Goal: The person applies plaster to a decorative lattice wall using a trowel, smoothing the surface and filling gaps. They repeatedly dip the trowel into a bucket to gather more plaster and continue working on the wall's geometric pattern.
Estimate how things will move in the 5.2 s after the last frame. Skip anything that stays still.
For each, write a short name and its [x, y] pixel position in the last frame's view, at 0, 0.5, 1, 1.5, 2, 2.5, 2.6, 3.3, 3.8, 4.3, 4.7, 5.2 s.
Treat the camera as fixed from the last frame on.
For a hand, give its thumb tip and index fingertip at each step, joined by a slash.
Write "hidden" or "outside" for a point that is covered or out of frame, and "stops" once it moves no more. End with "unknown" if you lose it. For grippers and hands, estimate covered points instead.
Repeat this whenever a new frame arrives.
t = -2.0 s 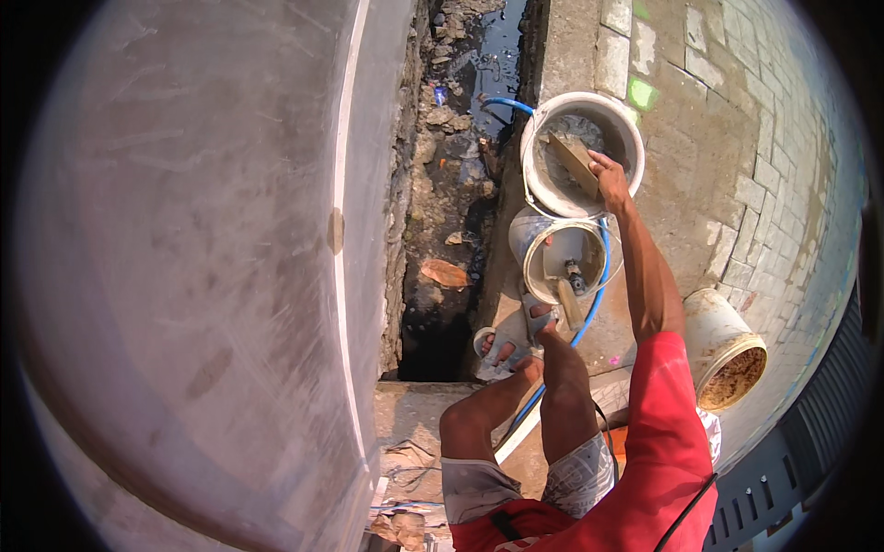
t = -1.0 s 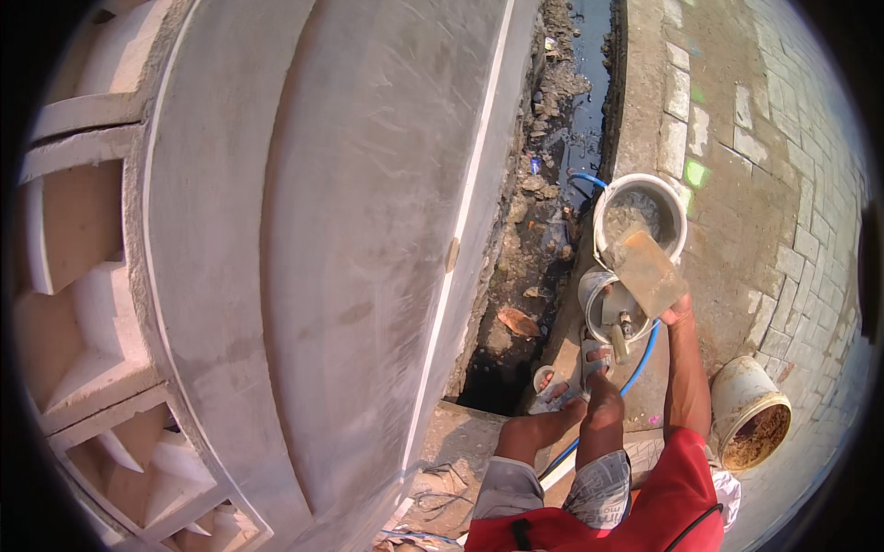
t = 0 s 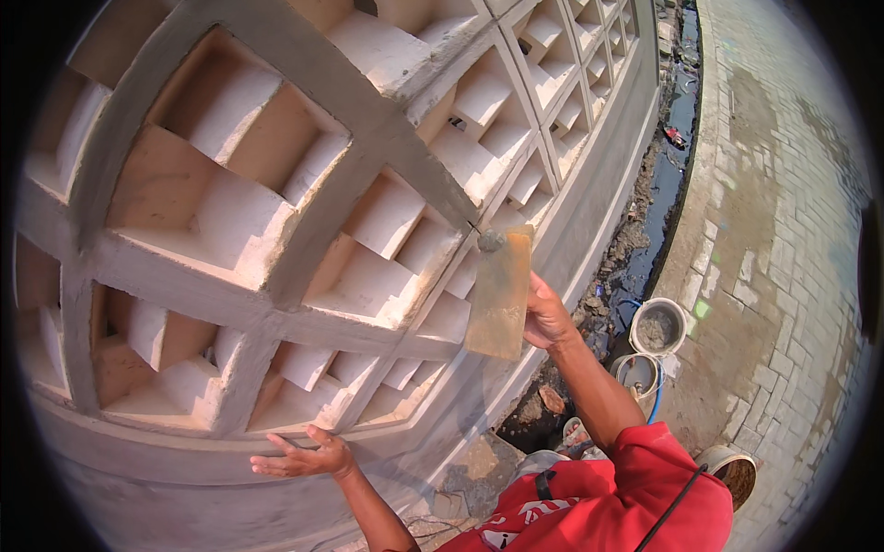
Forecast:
rectangular plastering trowel with wooden handle: [499, 294] [480, 279] [456, 275] [446, 315] [474, 289] [496, 268] [478, 281] [475, 311] [515, 312] [506, 282] [468, 272] [476, 332]
right hand: [514, 294]/[499, 259] [487, 287]/[494, 248] [454, 280]/[477, 241] [447, 317]/[458, 271] [475, 295]/[479, 259] [494, 273]/[495, 237] [483, 285]/[484, 248] [485, 310]/[478, 273] [531, 296]/[501, 283] [523, 265]/[499, 263] [477, 254]/[456, 263] [474, 322]/[478, 285]

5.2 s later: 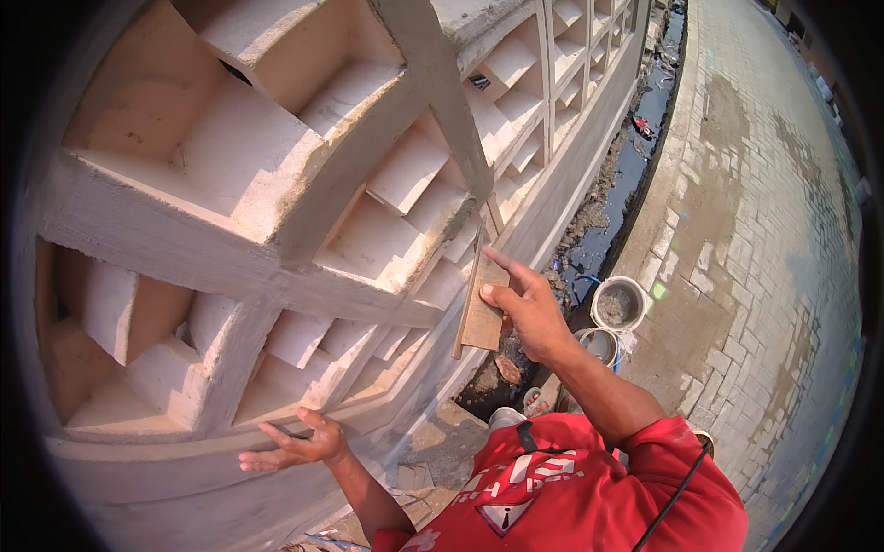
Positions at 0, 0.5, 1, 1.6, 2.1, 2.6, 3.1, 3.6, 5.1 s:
rectangular plastering trowel with wooden handle: [481, 297] [452, 288] [481, 314] [454, 269] [432, 326] [415, 318] [440, 270] [477, 234] [454, 351]
right hand: [483, 286]/[481, 249] [459, 287]/[455, 247] [488, 315]/[472, 274] [462, 283]/[463, 244] [440, 338]/[437, 298] [425, 325]/[428, 284] [451, 275]/[459, 237] [483, 241]/[488, 208] [458, 343]/[444, 305]

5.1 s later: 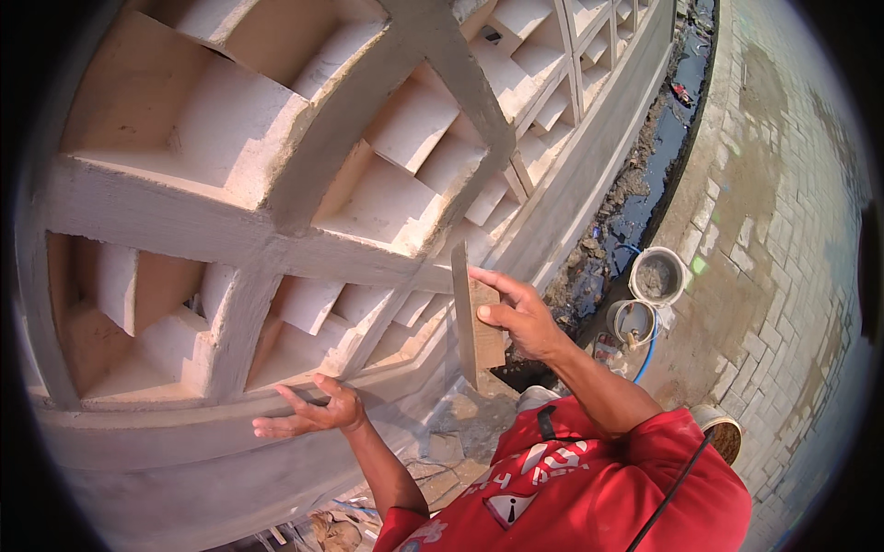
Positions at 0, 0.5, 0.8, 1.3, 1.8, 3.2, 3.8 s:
rectangular plastering trowel with wooden handle: [475, 317] [509, 258] [487, 246] [415, 250] [484, 238] [565, 287] [494, 132]
right hand: [479, 310]/[466, 270] [526, 244]/[502, 242] [506, 228]/[479, 234] [433, 235]/[438, 226] [488, 242]/[491, 204] [562, 286]/[567, 252] [511, 165]/[495, 118]

